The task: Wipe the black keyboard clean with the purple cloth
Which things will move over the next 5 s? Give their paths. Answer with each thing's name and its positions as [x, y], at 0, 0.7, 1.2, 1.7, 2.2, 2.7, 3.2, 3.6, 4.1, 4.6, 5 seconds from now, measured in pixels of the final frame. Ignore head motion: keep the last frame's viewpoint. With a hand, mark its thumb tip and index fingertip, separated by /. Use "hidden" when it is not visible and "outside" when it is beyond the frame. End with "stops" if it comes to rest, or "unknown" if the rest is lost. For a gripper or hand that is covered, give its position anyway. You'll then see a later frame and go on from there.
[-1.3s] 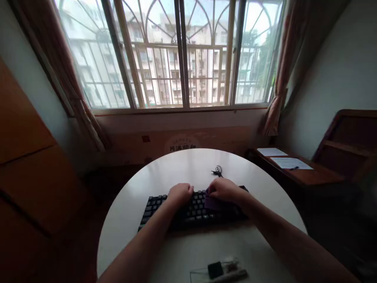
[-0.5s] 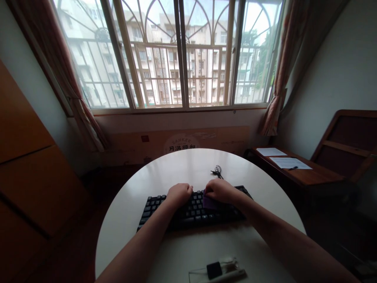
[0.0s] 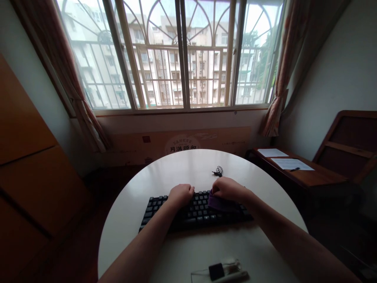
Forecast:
purple cloth: [221, 204] [221, 204] [220, 204] [215, 204] [217, 205] [218, 205] [218, 204] [218, 203] [217, 204] [215, 205] [213, 204]

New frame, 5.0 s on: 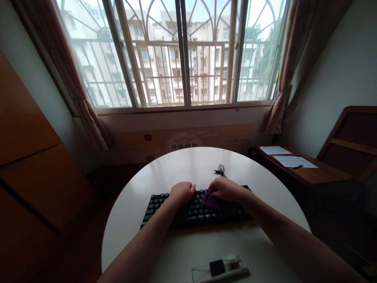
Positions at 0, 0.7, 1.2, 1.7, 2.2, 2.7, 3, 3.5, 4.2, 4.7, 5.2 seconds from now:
purple cloth: [214, 201] [215, 202] [222, 202] [223, 202] [239, 180] [235, 193] [239, 192] [235, 193] [238, 201] [233, 203] [230, 201]
right hand: [214, 195]/[210, 195] [213, 196]/[210, 195] [221, 195]/[217, 194] [221, 195]/[218, 196] [245, 172]/[243, 171] [237, 181]/[237, 183] [239, 181]/[240, 182] [236, 182]/[239, 182] [236, 191]/[229, 192] [232, 195]/[225, 192] [223, 193]/[219, 186]

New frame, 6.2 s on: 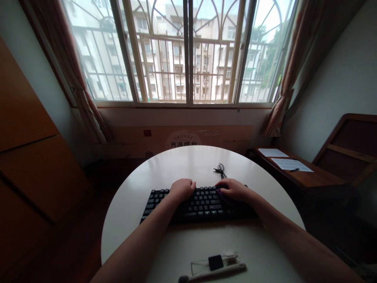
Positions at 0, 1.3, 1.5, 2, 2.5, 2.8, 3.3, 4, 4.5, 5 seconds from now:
right hand: [222, 191]/[215, 187] [222, 191]/[215, 187] [222, 191]/[215, 187] [223, 191]/[215, 186] [229, 192]/[215, 181] stops

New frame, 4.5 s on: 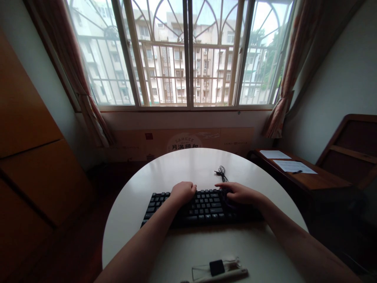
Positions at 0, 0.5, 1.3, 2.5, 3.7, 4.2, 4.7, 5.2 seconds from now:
purple cloth: [232, 202] [233, 202] [238, 201] [239, 202] [237, 202] [238, 202] [238, 201] [238, 196]
right hand: [231, 195]/[216, 185] [231, 195]/[216, 184] [237, 195]/[222, 184] [233, 193]/[223, 184] [231, 192]/[223, 185] [231, 193]/[223, 185] [231, 190]/[230, 190] [237, 186]/[231, 182]

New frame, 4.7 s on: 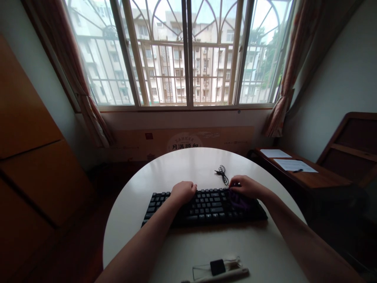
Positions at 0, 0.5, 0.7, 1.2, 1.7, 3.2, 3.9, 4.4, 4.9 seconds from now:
purple cloth: [239, 200] [239, 195] [243, 196] [259, 199] [256, 205] [249, 201] [249, 200] [251, 201] [248, 200]
right hand: [232, 189]/[230, 190] [237, 185]/[231, 182] [240, 182]/[235, 184] [249, 189]/[240, 182] [246, 197]/[237, 194] [237, 191]/[239, 191] [237, 191]/[239, 191] [239, 193]/[241, 193] [236, 191]/[239, 191]

